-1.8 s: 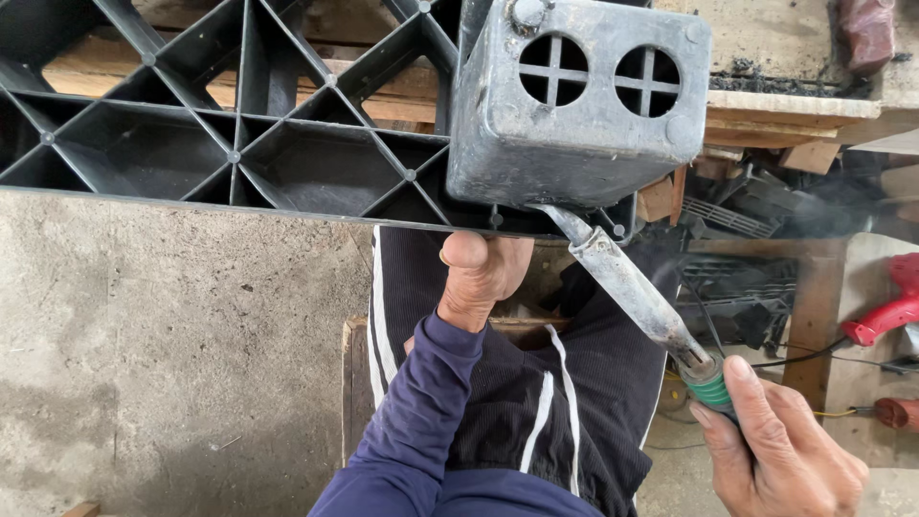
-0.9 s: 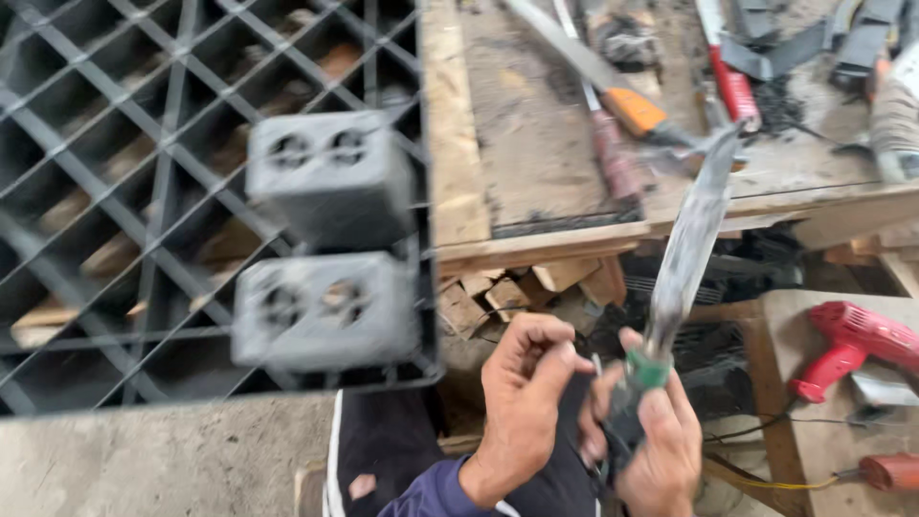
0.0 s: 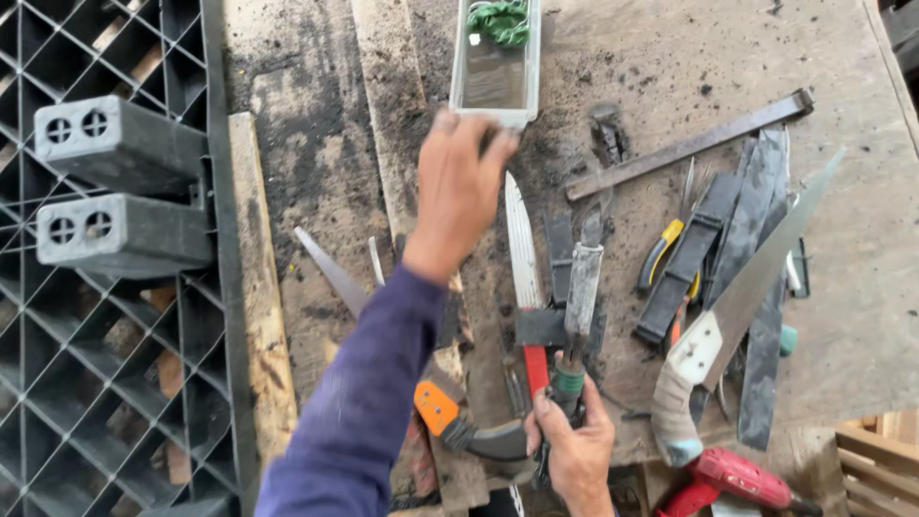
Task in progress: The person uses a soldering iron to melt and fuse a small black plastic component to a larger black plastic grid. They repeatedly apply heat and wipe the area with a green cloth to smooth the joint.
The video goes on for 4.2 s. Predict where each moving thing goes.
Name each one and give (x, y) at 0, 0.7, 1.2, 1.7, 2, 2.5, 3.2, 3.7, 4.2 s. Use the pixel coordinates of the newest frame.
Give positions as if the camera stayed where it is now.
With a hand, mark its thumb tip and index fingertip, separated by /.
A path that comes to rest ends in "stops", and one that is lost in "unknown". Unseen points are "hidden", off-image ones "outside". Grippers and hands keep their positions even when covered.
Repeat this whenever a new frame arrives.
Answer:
soldering iron with green grip: (576, 337) (603, 271) (600, 271) (591, 334) (579, 419) outside outside outside outside
green cloth: (498, 22) outside outside (408, 214) (391, 469) outside hidden hidden hidden
left hand: (501, 141)/(487, 144) outside outside (369, 217)/(385, 184) (437, 451)/(390, 412) outside outside outside outside
right hand: (541, 401)/(558, 359) (567, 340)/(584, 294) (561, 346)/(578, 291) (557, 413)/(570, 351) outside/(560, 450) outside outside outside outside

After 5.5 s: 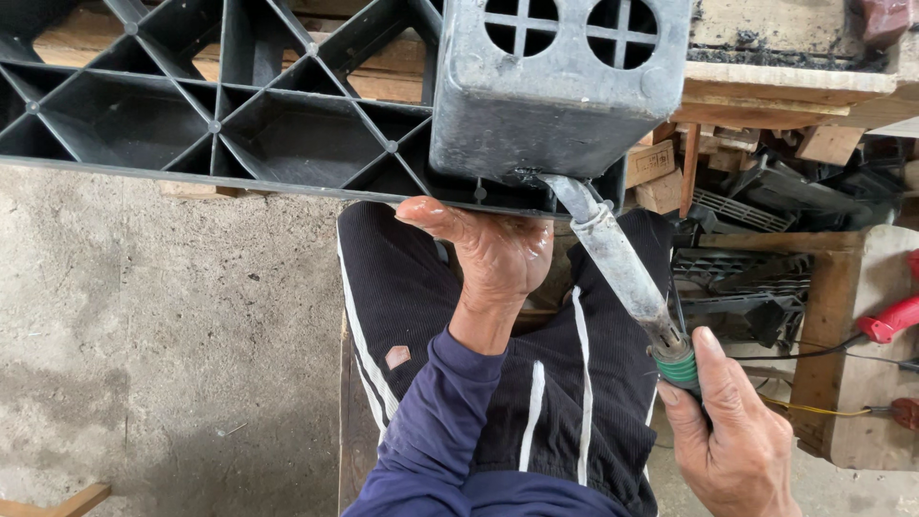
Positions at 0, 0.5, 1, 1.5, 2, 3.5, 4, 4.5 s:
soldering iron with green grip: (655, 320) (679, 316) (649, 324) (659, 304) (647, 309) (649, 313) stops
left hand: (411, 235)/(493, 177) (406, 232)/(492, 180) (418, 220)/(510, 189) (430, 213)/(500, 163) (430, 205)/(509, 168) (441, 202)/(514, 163) (436, 199)/(514, 167) (433, 209)/(514, 160)
right hand: (665, 386)/(705, 327) (692, 382)/(732, 326) (665, 385)/(699, 331) (676, 357)/(710, 311) (654, 365)/(696, 312) (657, 378)/(694, 317) (674, 374)/(713, 320) (668, 373)/(703, 321)

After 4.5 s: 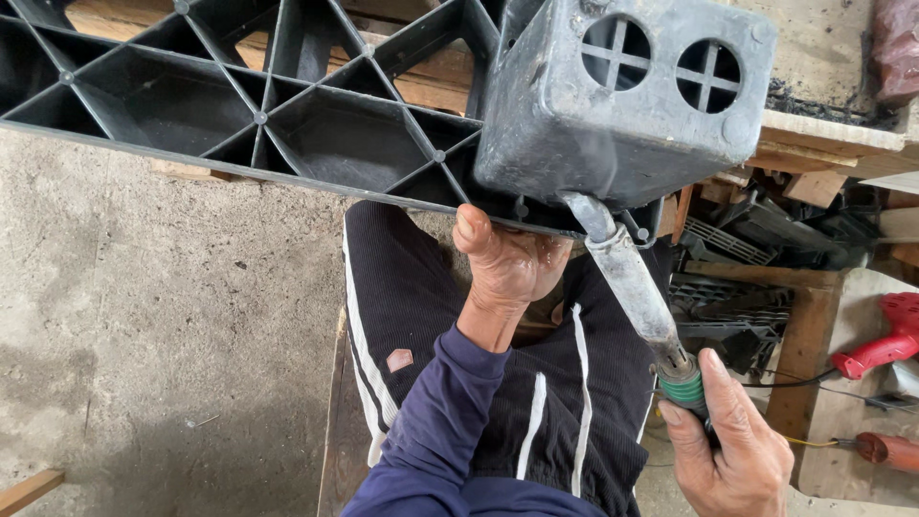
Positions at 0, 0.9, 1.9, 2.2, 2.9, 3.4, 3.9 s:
soldering iron with green grip: (662, 337) (703, 341) (692, 347) (701, 343) (716, 349) (722, 345) (726, 347)
right hand: (670, 395)/(710, 348) (711, 407)/(758, 360) (712, 426)/(748, 358) (731, 436)/(762, 368) (750, 444)/(779, 386) (752, 435)/(788, 381) (747, 426)/(795, 371)

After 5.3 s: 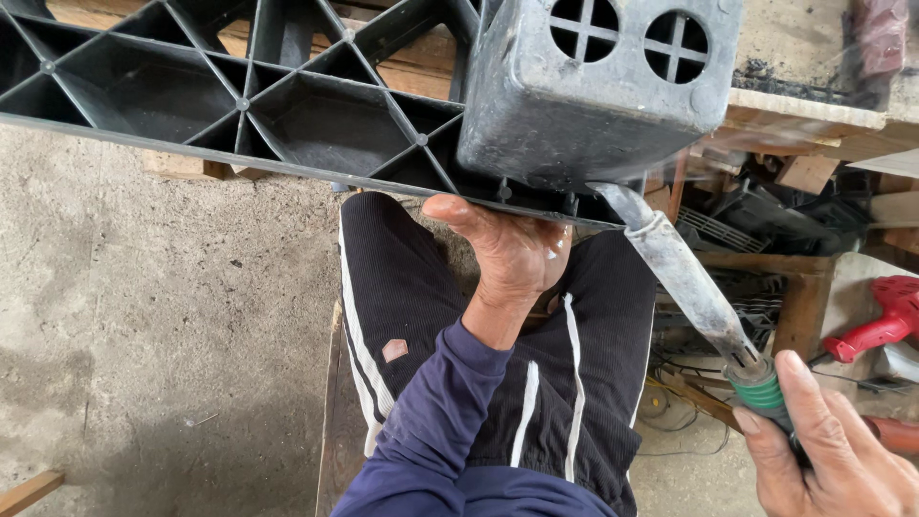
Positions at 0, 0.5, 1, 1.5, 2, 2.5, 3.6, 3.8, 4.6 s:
soldering iron with green grip: (727, 336) (711, 332) (705, 327) (722, 336) (733, 337) (730, 336) (637, 323) (621, 327) (635, 325)
left hand: (437, 211)/(523, 169) (442, 210)/(527, 171) (437, 206)/(524, 169) (436, 204)/(524, 169) (435, 203)/(525, 170) (430, 206)/(522, 172) (422, 212)/(504, 170) (427, 212)/(522, 183) (424, 229)/(516, 230)
right hand: (746, 408)/(785, 351) (732, 406)/(769, 346) (737, 412)/(762, 343) (768, 436)/(789, 374) (778, 439)/(803, 391) (772, 425)/(807, 364) (648, 394)/(673, 340) (636, 392)/(660, 337) (660, 390)/(691, 330)

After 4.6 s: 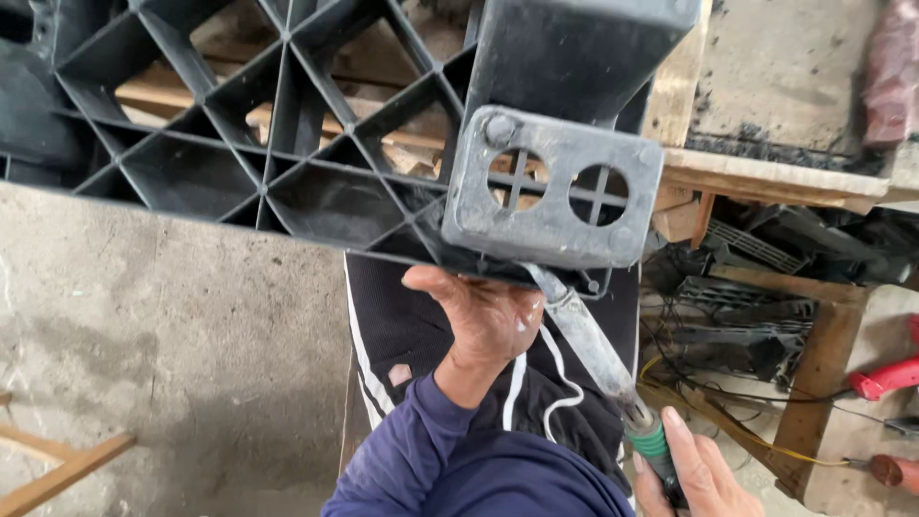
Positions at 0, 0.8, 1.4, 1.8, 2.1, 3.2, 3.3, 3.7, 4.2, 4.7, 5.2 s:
soldering iron with green grip: (622, 389) (621, 390) (630, 392) (632, 397) (642, 401) (653, 411) (661, 419) (674, 417) (667, 419) (685, 413) (656, 402)
left hand: (411, 287)/(499, 294) (402, 281)/(487, 251) (411, 275)/(502, 266) (405, 279)/(503, 258) (400, 281)/(490, 247) (410, 276)/(505, 240) (409, 275)/(504, 239) (409, 277)/(503, 239) (408, 281)/(503, 242) (409, 278)/(506, 240) (407, 279)/(504, 248)
right hand: (640, 458)/(674, 409) (639, 468)/(677, 418) (650, 476)/(686, 422) (661, 479)/(688, 423) (682, 497)/(701, 437) outside/(713, 462) outside/(714, 460) (718, 513)/(735, 455) (706, 516)/(728, 458) outside/(744, 471) (702, 494)/(719, 437)

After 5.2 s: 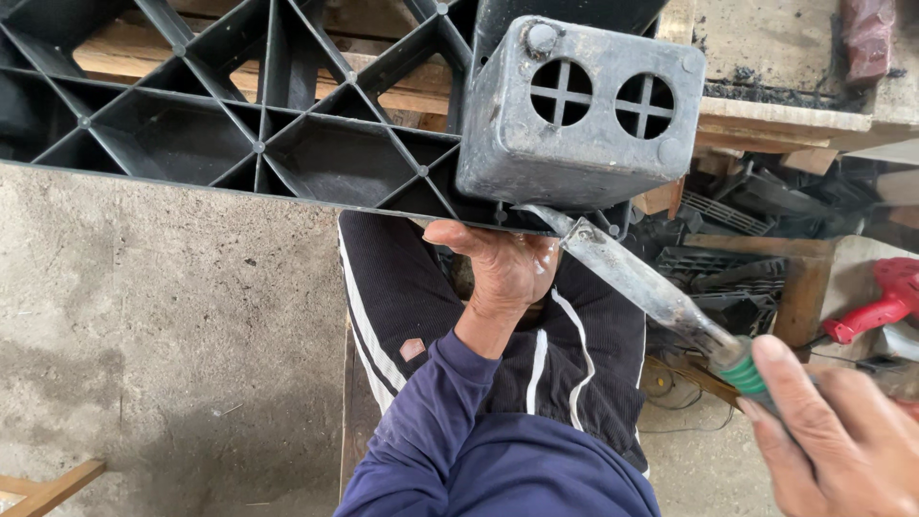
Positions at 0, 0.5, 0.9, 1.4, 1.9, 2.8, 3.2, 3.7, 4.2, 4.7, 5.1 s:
soldering iron with green grip: (698, 327) (683, 317) (689, 328) (683, 325) (685, 324) (710, 315) (713, 321) (672, 328) (664, 329) (686, 322) (687, 323)
left hand: (436, 240)/(530, 201) (436, 235)/(528, 218) (440, 235)/(527, 214) (444, 231)/(529, 224) (437, 233)/(529, 222) (441, 235)/(525, 214) (433, 233)/(525, 202) (429, 237)/(527, 210) (430, 237)/(522, 200) stops
right hand: (753, 406)/(769, 343) (733, 398)/(744, 331) (728, 403)/(748, 342) (717, 393)/(742, 338) (727, 401)/(745, 339) (736, 379)/(768, 327) (732, 386)/(765, 335) (690, 390)/(725, 342) (690, 397)/(720, 345) (710, 377)/(742, 334) (705, 379)/(743, 329)

